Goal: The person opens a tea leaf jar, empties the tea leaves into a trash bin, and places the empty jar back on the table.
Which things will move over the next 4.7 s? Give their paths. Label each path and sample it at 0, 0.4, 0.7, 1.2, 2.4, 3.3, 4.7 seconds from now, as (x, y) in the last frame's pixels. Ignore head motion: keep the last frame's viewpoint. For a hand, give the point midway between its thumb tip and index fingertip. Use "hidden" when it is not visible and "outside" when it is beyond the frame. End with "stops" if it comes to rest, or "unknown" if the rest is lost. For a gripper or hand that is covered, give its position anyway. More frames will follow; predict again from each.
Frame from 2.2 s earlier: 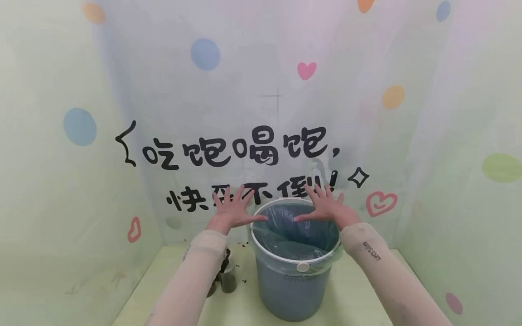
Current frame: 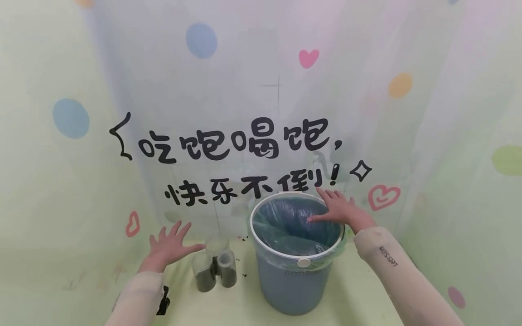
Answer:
clear tea leaf jar: (204, 274) (204, 274) (204, 274) (204, 274) (202, 272) (195, 268) (192, 239)
clear plastic jar lid: (201, 261) (201, 261) (201, 261) (201, 261) (200, 260) (192, 256) (190, 223)
left hand: (189, 234) (184, 242) (181, 248) (181, 258) (195, 269) (189, 265) (190, 230)
right hand: (305, 202) (305, 204) (307, 208) (316, 205) (319, 206) (319, 206) (314, 204)

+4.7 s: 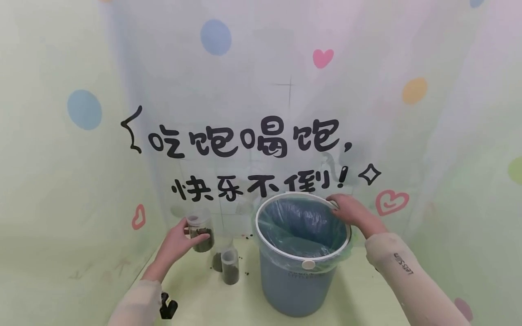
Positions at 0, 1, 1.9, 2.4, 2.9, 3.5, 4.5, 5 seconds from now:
clear tea leaf jar: (200, 235) (229, 199) (273, 194) (285, 193) (291, 197) (290, 201) (284, 204) (287, 204)
clear plastic jar lid: (197, 219) (225, 181) (271, 176) (283, 175) (288, 180) (300, 183) (296, 189) (297, 191)
left hand: (195, 226) (223, 191) (268, 185) (280, 187) (284, 190) (288, 197) (284, 206) (285, 205)
right hand: (321, 205) (316, 203) (272, 193) (277, 195) (282, 198) (293, 177) (282, 190) (287, 189)

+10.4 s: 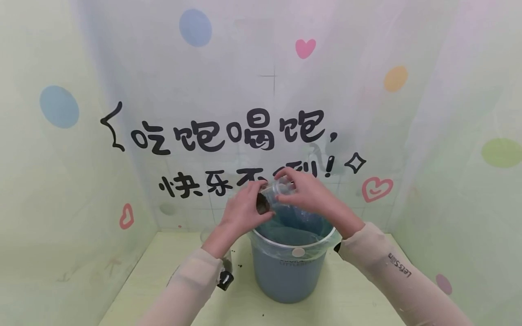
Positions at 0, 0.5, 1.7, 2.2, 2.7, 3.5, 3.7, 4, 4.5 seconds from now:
clear plastic jar lid: (281, 188) (281, 187) (292, 186) (305, 186) (319, 186) (346, 196) (352, 203) (355, 221) (356, 242)
right hand: (269, 189) (271, 181) (280, 187) (293, 187) (304, 188) (331, 196) (337, 205) (342, 222) (347, 243)

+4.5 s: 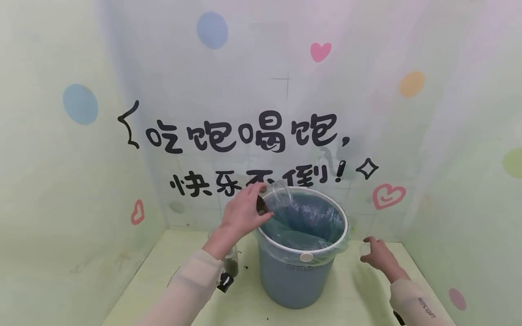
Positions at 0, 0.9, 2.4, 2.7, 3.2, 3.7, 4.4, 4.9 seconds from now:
clear plastic jar lid: (366, 249) (361, 278) (366, 285) stops
left hand: (263, 200) (260, 202) (258, 202) (257, 203) (256, 203) (256, 201) (260, 190) (262, 192)
right hand: (356, 249) (354, 279) (358, 235) (349, 215) (326, 211) (332, 213) stops

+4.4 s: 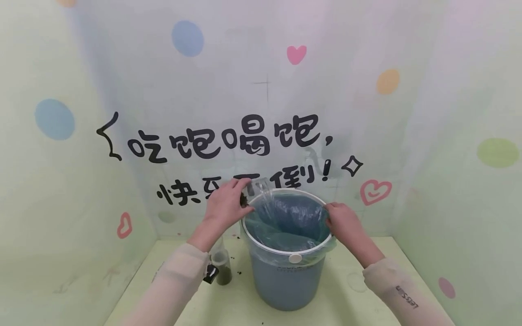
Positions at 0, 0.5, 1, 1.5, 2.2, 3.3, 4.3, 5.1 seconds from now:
clear tea leaf jar: (254, 193) (256, 197) (260, 201) (263, 201) (262, 204) stops

